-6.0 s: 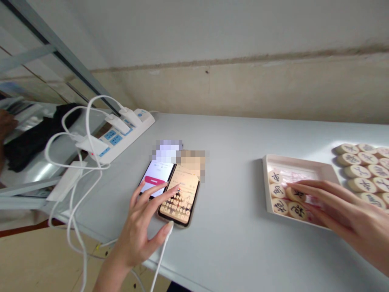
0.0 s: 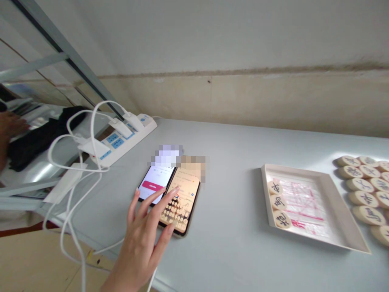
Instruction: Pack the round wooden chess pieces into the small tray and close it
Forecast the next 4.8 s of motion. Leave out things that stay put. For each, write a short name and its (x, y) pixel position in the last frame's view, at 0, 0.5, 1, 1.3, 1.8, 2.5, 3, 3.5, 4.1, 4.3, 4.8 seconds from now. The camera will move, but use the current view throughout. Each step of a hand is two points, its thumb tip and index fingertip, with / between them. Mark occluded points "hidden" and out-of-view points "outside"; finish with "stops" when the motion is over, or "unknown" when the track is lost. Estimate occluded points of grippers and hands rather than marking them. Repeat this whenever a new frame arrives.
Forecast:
smartphone with beige screen: (183, 195) (183, 195) (181, 195) (184, 196) (193, 204) stops
left hand: (170, 222)/(176, 196) (172, 215)/(176, 188) (157, 260)/(137, 235) (170, 275)/(162, 257) (175, 279)/(175, 261) (167, 243)/(168, 239) stops

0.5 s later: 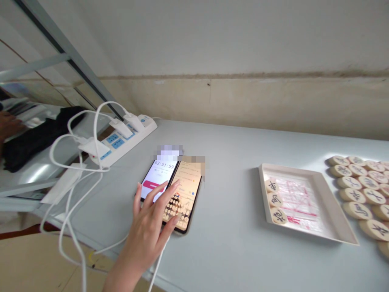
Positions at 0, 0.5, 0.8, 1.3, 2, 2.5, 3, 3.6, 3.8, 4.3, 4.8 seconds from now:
smartphone with beige screen: (184, 195) (182, 194) (185, 195) (194, 202) stops
left hand: (174, 213)/(178, 187) (159, 258)/(140, 234) (172, 272)/(164, 254) (177, 274)/(177, 257) (169, 240)/(171, 236) stops

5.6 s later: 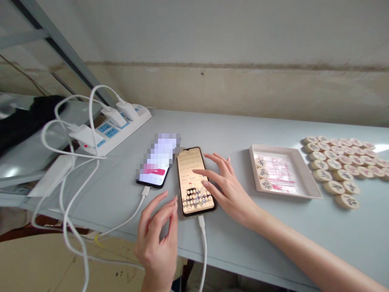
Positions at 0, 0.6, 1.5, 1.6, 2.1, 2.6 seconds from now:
left hand: (174, 210)/(177, 205) (174, 211)/(176, 208) (175, 211)/(178, 204) (175, 211)/(179, 204) (176, 209)/(174, 204) (215, 222)/(176, 201)
right hand: (204, 181)/(194, 172) (212, 183)/(200, 178) (222, 187)/(207, 187) (220, 185)/(206, 180) (214, 186)/(204, 176) (254, 186)/(251, 174)

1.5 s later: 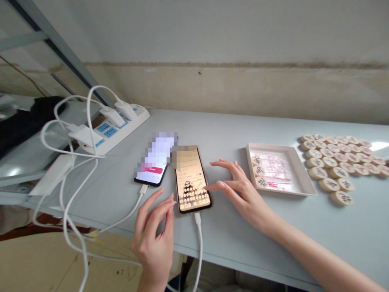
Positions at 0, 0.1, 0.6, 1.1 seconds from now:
left hand: (171, 208)/(174, 201) (171, 208)/(174, 202) (172, 207)/(169, 202) (210, 219)/(171, 198)
right hand: (216, 184)/(202, 185) (215, 183)/(202, 178) (209, 184)/(200, 175) (247, 183)/(243, 171)

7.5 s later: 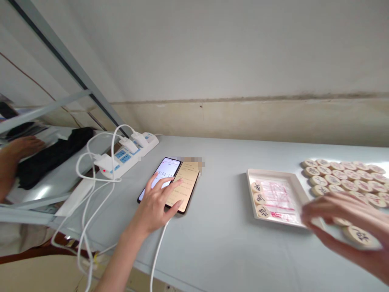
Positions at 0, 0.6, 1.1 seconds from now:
left hand: (179, 200)/(183, 181) (179, 200)/(183, 180) (164, 194)/(169, 179)

